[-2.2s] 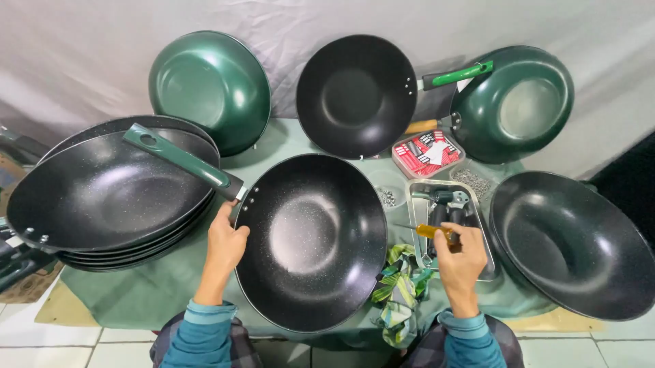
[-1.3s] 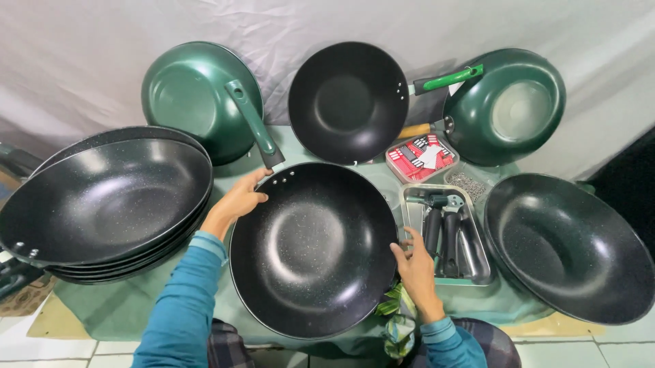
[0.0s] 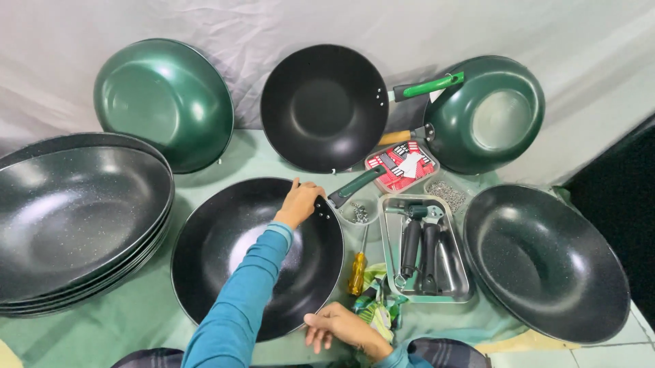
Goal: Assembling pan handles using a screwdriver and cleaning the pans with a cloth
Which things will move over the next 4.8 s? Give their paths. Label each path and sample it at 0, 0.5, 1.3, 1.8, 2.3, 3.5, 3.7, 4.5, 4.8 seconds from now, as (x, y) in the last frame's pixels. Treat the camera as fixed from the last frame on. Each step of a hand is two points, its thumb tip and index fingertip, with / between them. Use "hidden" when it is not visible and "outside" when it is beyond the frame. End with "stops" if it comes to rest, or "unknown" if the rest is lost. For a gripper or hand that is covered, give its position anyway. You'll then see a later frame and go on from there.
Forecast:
black speckled wok with dark green handle: (257, 259) (256, 232) (252, 213) stops
red and white paper tag: hidden hidden hidden hidden (379, 183) (366, 199) (352, 211) (319, 280) (319, 291)
small metal ball chain: hidden hidden hidden hidden hidden hidden (433, 193) (346, 259) (329, 271)
left hand: (311, 202)/(321, 199) (328, 211)/(335, 209) (342, 205)/(346, 206) (373, 194)/(382, 190) (371, 192)/(380, 190) (364, 195)/(365, 193) (350, 205)/(351, 205) (312, 271)/(320, 257) (312, 279)/(320, 264)
right hand: (306, 318)/(310, 342) (266, 311)/(257, 316) (394, 190)/(390, 192) (397, 180)/(413, 183) (398, 179)/(407, 183) (439, 197)/(439, 200) (438, 187)/(438, 189) (357, 260)/(350, 256) (336, 278)/(334, 273)

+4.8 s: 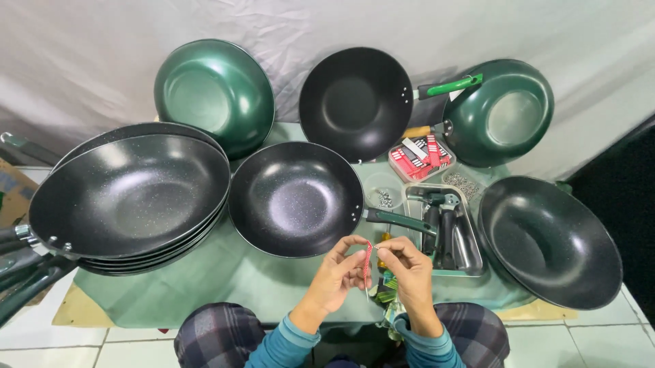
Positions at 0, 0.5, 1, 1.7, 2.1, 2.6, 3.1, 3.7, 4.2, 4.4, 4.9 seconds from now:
red and white paper tag: (367, 266) (359, 274) (360, 275) (346, 242) (350, 245) (362, 252) (369, 255) (408, 246) (411, 241) (404, 238) (389, 233)
small metal ball chain: (375, 248) (366, 249) (366, 253) (357, 255) (368, 251) (367, 262) (371, 251) (410, 235) (414, 212) (448, 181) hidden
left hand: (362, 255)/(366, 242) (357, 255)/(363, 245) (359, 258)/(364, 252) (348, 254)/(342, 251) (348, 245)/(345, 243) (357, 245)/(357, 243) (371, 241)/(371, 240) (403, 238)/(405, 234) (413, 217)/(411, 222) (401, 221)/(402, 224) (389, 215)/(389, 214)
right hand: (382, 255)/(380, 250) (368, 258)/(369, 249) (367, 261)/(370, 253) (370, 267)/(367, 259) (390, 263)/(389, 261) (370, 261)/(374, 237) (366, 260)/(366, 251) (417, 245)/(415, 243) (421, 215)/(418, 210) (450, 180)/(449, 177) (461, 174)/(462, 175)

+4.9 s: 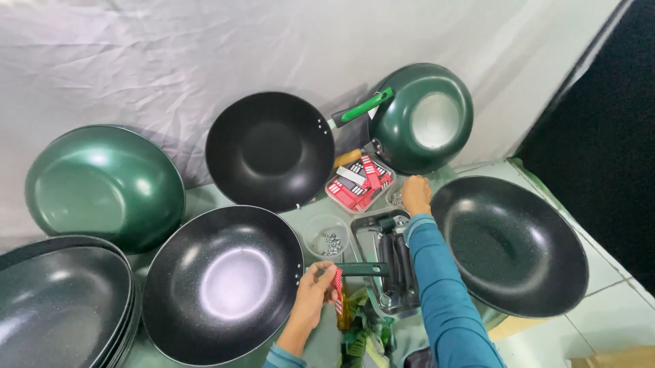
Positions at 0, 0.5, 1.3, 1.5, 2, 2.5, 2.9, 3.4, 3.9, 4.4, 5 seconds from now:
red and white paper tag: (338, 291) (338, 299) (338, 301) (338, 302) (333, 315) (332, 321) (337, 315) (344, 311) (340, 311) (318, 305) (317, 314)
small metal ball chain: hidden hidden (408, 174) (413, 167) (383, 243) (340, 294) (343, 291) (343, 294) (341, 294) (328, 297) (332, 292)
left hand: (332, 270)/(334, 266) (336, 278)/(338, 274) (333, 282)/(337, 277) (332, 283)/(336, 278) (326, 295)/(331, 286) (329, 298)/(333, 292) (332, 294)/(335, 290) (341, 297)/(340, 295) (337, 298)/(337, 296) (312, 285)/(316, 287) (312, 294)/(315, 297)
right hand: (410, 186)/(412, 186) (405, 197)/(407, 198) (406, 173)/(407, 173) (417, 167)/(415, 166) (389, 247)/(384, 246) (343, 293)/(339, 293) (347, 291)/(343, 294) (344, 297)/(340, 298) (344, 298)/(339, 296) (338, 306)/(337, 303) (349, 291)/(349, 291)

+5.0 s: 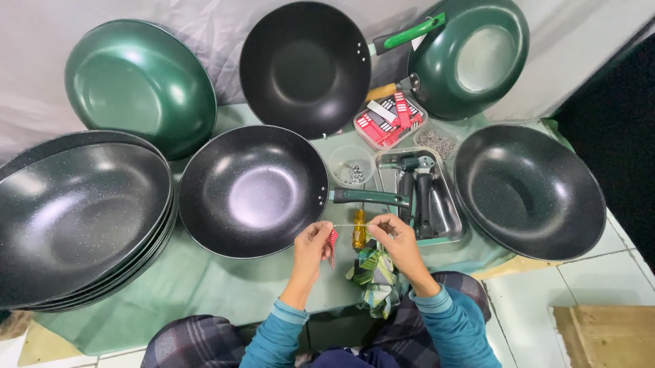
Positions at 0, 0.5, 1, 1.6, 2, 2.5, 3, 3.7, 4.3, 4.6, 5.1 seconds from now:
red and white paper tag: (332, 243) (309, 261) (291, 262) (320, 263) (329, 260) (316, 257) (337, 254) (351, 248) (354, 256) stops
small metal ball chain: (350, 225) (365, 238) (366, 236) (350, 240) (345, 251) (345, 243) (351, 240) (355, 231) stops
left hand: (329, 224)/(332, 228) (287, 230)/(303, 238) (273, 239)/(283, 245) (313, 252)/(316, 245) (327, 244)/(329, 233) (310, 242)/(311, 233) (336, 239)/(336, 229) (348, 234)/(349, 225) stops
right hand: (368, 226)/(367, 226) (367, 237)/(371, 240) (368, 233)/(368, 236) (355, 242)/(352, 235) (351, 248)/(345, 246) (351, 242)/(344, 240) (359, 235)/(353, 233) (355, 236)/(356, 217) stops

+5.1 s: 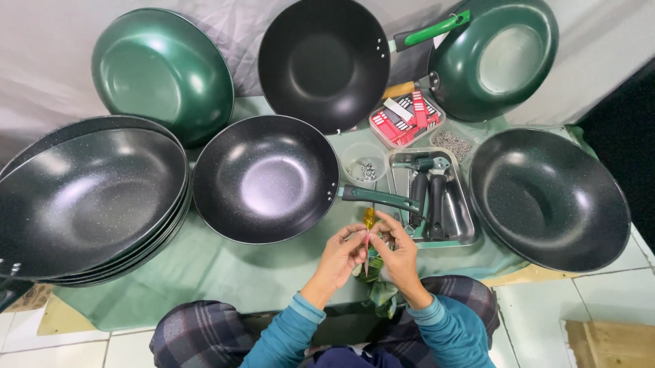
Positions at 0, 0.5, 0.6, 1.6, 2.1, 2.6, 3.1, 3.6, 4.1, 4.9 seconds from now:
red and white paper tag: (366, 252) (364, 246) (363, 246) (377, 207) (389, 211) (390, 232) hidden hidden hidden hidden
small metal ball chain: (367, 231) (368, 231) (367, 231) (381, 218) (396, 216) (396, 224) (400, 210) (399, 202) (402, 200) (405, 203)
left hand: (363, 232)/(364, 227) (365, 236)/(365, 230) (364, 234)/(364, 228) (368, 207)/(365, 208) (382, 216)/(385, 208) (391, 239)/(395, 230) (391, 212)/(397, 204) (385, 207)/(396, 195) (390, 208)/(405, 194) (388, 209)/(404, 201)
right hand: (368, 235)/(374, 213) (368, 235)/(379, 208) (367, 233)/(377, 207) (388, 223)/(384, 218) (401, 221)/(401, 214) (400, 220)/(409, 214) (401, 210)/(422, 202) (402, 212)/(423, 199) (403, 210)/(412, 195) (403, 206)/(416, 198)

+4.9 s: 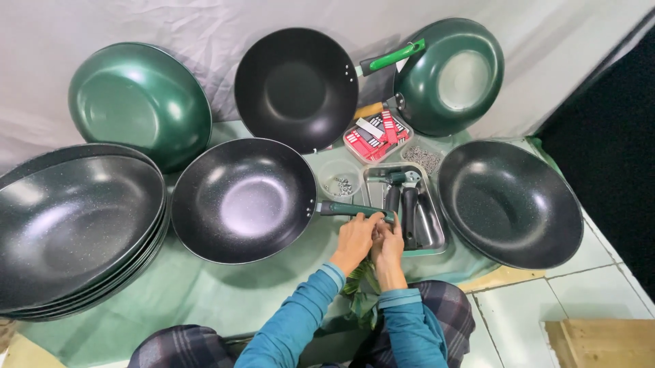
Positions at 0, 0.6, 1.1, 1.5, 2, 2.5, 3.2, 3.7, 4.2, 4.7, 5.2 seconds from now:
right hand: (383, 221)/(394, 213) (382, 217)/(386, 214) (382, 215)/(384, 213) (379, 219)/(380, 219) (379, 226)/(382, 225) stops

